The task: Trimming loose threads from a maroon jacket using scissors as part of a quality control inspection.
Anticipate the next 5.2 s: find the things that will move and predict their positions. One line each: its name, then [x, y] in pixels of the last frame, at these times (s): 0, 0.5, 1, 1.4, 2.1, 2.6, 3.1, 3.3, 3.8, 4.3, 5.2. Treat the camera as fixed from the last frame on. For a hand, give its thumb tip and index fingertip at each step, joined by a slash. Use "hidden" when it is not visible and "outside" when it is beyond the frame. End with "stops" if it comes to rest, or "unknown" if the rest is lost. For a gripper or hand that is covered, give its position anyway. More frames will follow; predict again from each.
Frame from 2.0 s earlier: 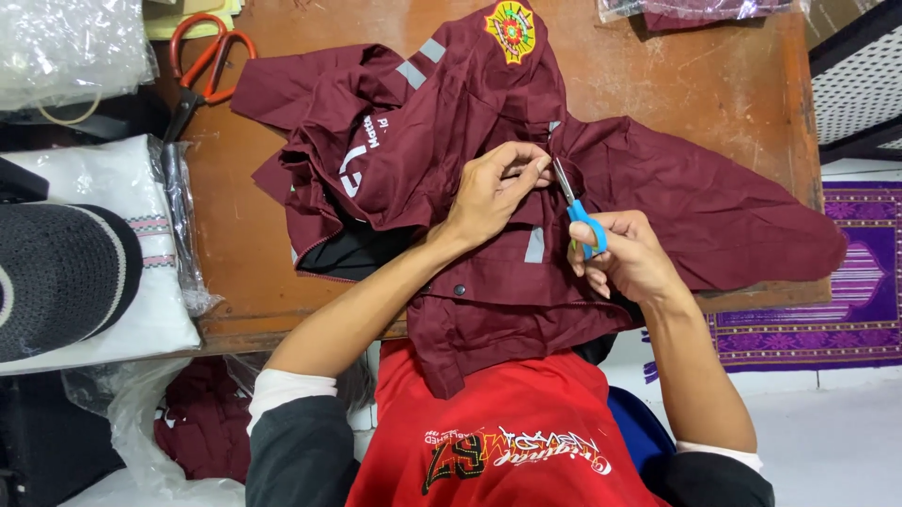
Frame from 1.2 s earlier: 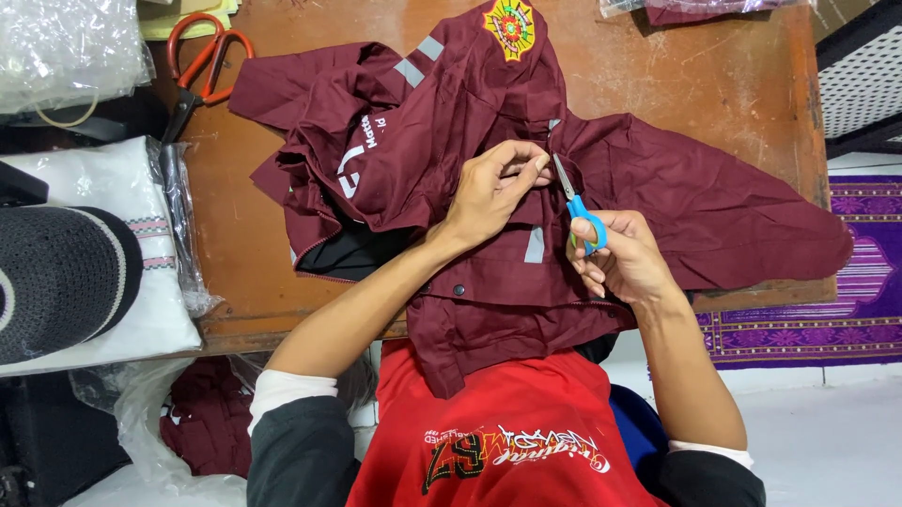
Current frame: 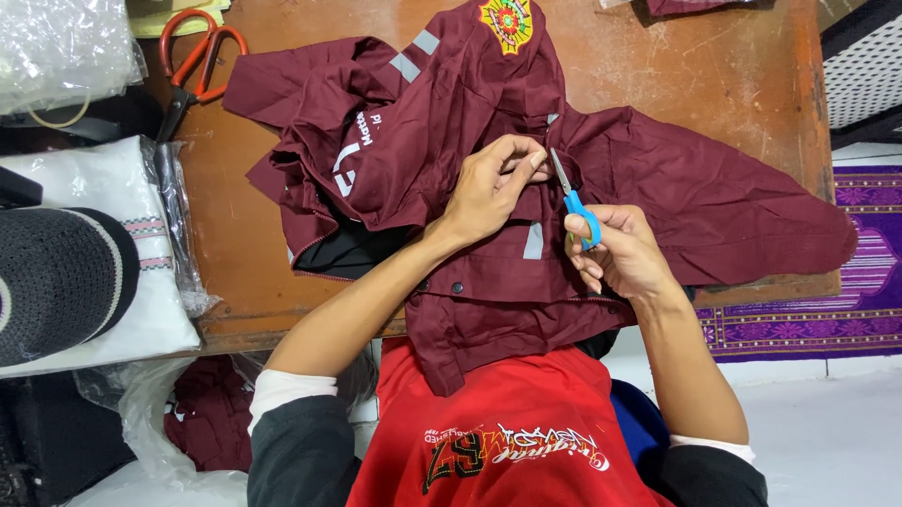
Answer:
blue-handled scissors: [574, 203] [572, 208] [585, 202] [580, 128] [584, 131] [585, 130] [592, 128] [590, 127] [588, 128] [590, 128] [576, 206]
right hand: [569, 216]/[573, 244] [567, 225]/[571, 252] [575, 221]/[585, 241] [573, 165]/[601, 173] [569, 164]/[593, 174] [570, 164]/[595, 175] [576, 160]/[600, 172] [576, 161]/[601, 174] [573, 164]/[600, 174] [573, 162]/[602, 174] [566, 230]/[594, 256]

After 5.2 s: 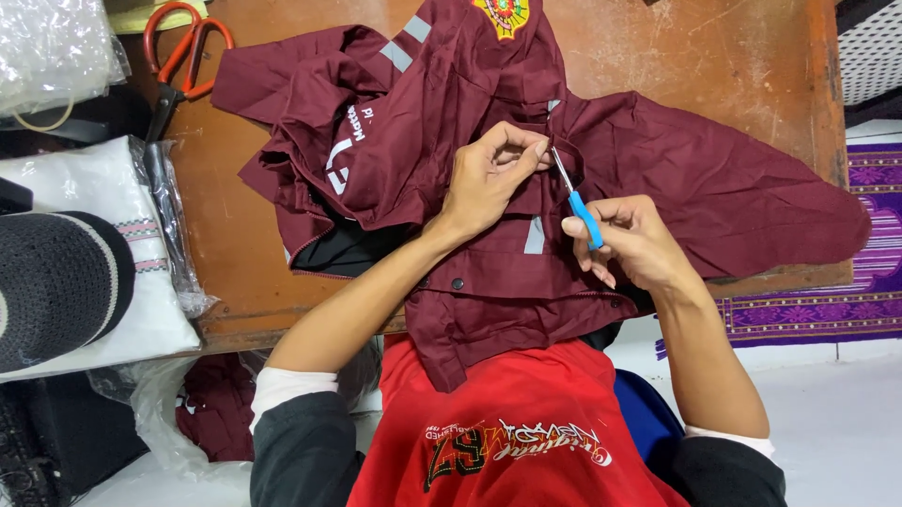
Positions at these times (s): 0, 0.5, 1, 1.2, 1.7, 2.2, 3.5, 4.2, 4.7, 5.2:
blue-handled scissors: [575, 200] [569, 195] [570, 191] [566, 197] [609, 135] [578, 123] [585, 181] [585, 185] [610, 136] [588, 192]
right hand: [565, 225]/[594, 251] [560, 221]/[584, 246] [561, 216]/[589, 243] [558, 223]/[588, 248] [581, 167]/[617, 186] [569, 159]/[599, 170] [582, 214]/[612, 230] [585, 218]/[610, 233] [584, 168]/[610, 189] [580, 216]/[601, 247]

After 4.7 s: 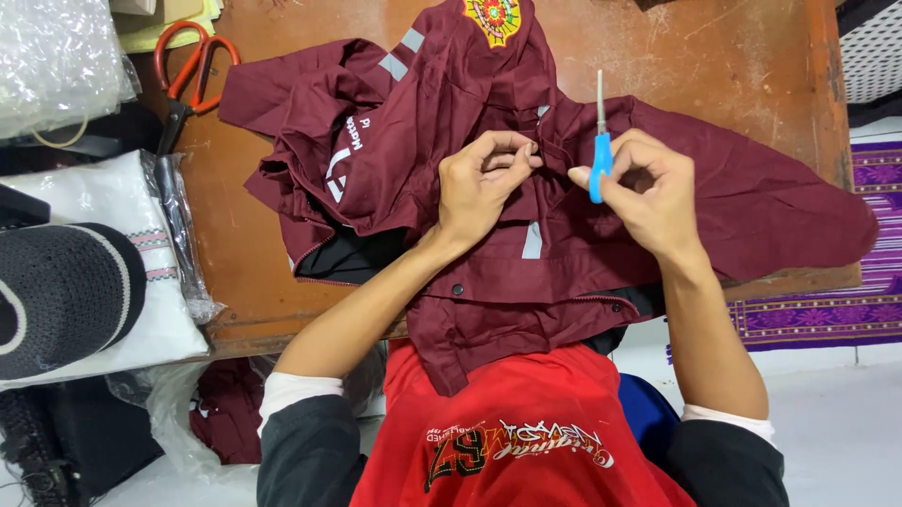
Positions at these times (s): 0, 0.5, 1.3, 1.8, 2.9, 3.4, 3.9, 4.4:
blue-handled scissors: [602, 141] [580, 196] [573, 193] [575, 208] [588, 159] [655, 132] [643, 132] [639, 144]
right hand: [577, 173]/[603, 193] [573, 221]/[595, 251] [568, 218]/[595, 247] [573, 239]/[596, 256] [580, 185]/[610, 202] [615, 150]/[638, 189] [626, 141]/[642, 179] [604, 163]/[629, 193]

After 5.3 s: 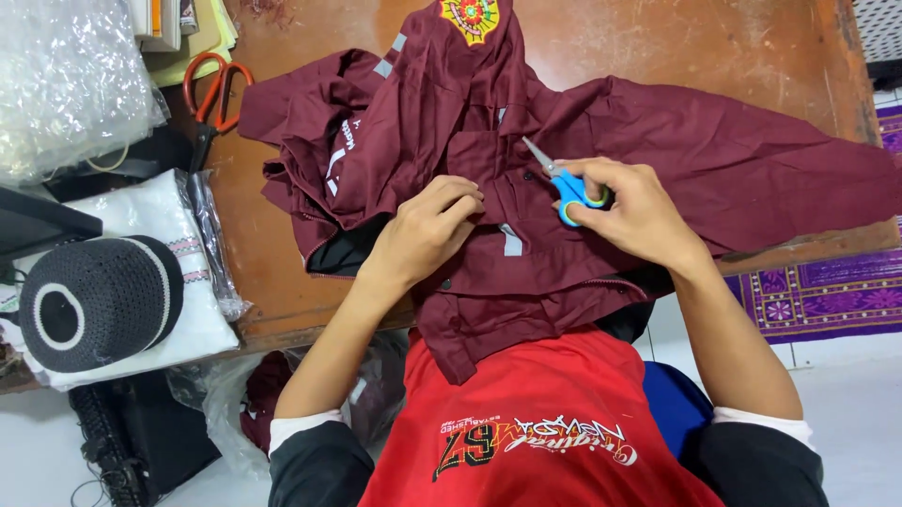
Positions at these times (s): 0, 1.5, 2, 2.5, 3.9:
maroon jacket: [524, 204] [535, 189] [528, 199] [523, 195] [530, 180]
blue-handled scissors: [561, 179] [650, 32] stops
left hand: [467, 204]/[474, 212] [530, 226]/[542, 203] [516, 207]/[526, 192] [517, 188]/[507, 167] [546, 187]/[545, 174]
right hand: [574, 205]/[603, 199] [551, 74]/[575, 68] [555, 209]/[543, 142] [556, 213]/[535, 160] [570, 203]/[565, 149]

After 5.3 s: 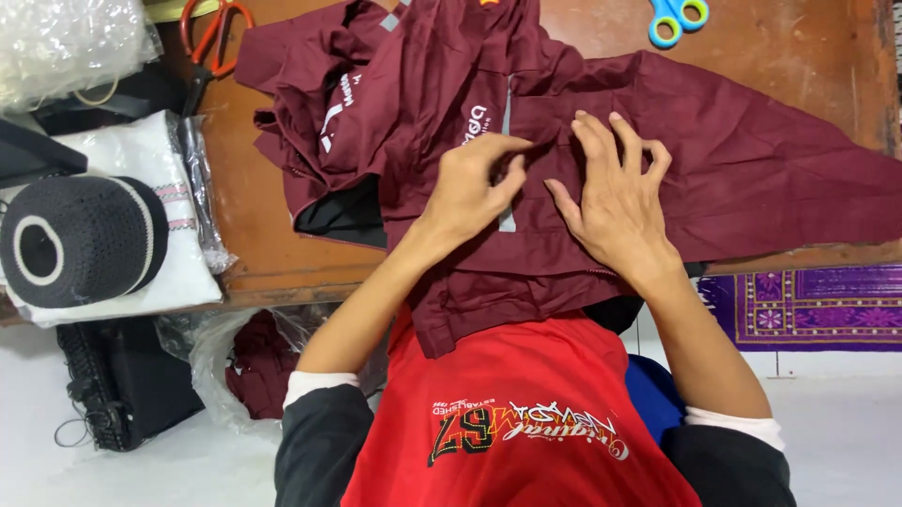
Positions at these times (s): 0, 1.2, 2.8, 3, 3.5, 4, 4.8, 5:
maroon jacket: [536, 172] [533, 169] [520, 165] [521, 160] [527, 159] [516, 163] [498, 158] [499, 157]
blue-handled scissors: [669, 8] [669, 8] hidden [661, 1] outside outside outside outside
left hand: [519, 165]/[529, 146] [488, 171]/[472, 141] [474, 170]/[464, 138] [477, 169]/[470, 131] [526, 163]/[520, 130] [447, 48]/[422, 6] [423, 79]/outside [433, 78]/[419, 6]
right hand: [551, 179]/[572, 124] [545, 154]/[549, 75] unknown

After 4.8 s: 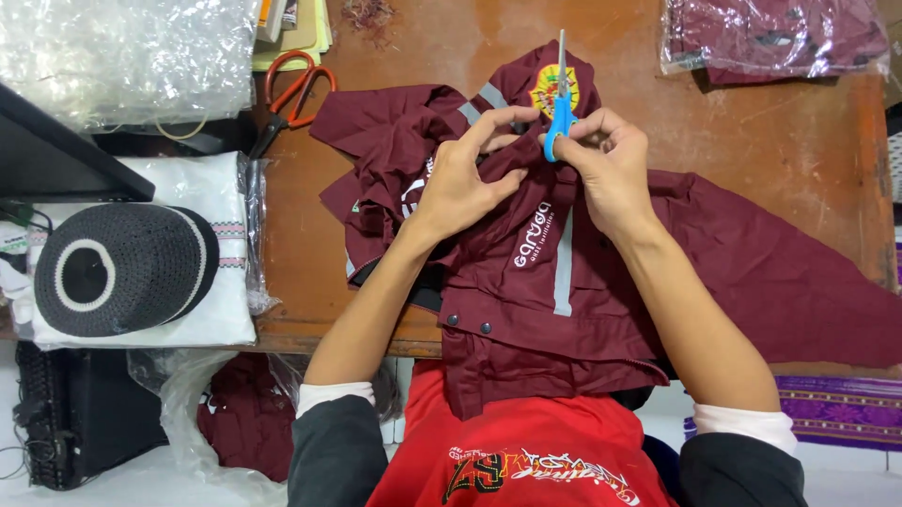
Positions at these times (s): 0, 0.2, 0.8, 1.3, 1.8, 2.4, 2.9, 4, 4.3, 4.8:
maroon jacket: [578, 246] [582, 247] [591, 245] [586, 248] [582, 251] [584, 246] [589, 245] [597, 247] [586, 252] [591, 253]
blue-handled scissors: [562, 103] [569, 110] [580, 109] [579, 108] [577, 110] [581, 110] [636, 77] [576, 114] [530, 155] [538, 140]
left hand: [526, 171]/[540, 105] [539, 174]/[549, 120] [532, 155]/[528, 148] [501, 127]/[503, 122] unknown
right hand: [555, 142]/[568, 133] [558, 152]/[576, 138] [563, 145]/[594, 142] [562, 147]/[595, 141] [561, 145]/[594, 142] [563, 144]/[597, 143] [618, 111]/[645, 113] [569, 145]/[595, 142] [528, 184]/[549, 174] [528, 180]/[542, 170]

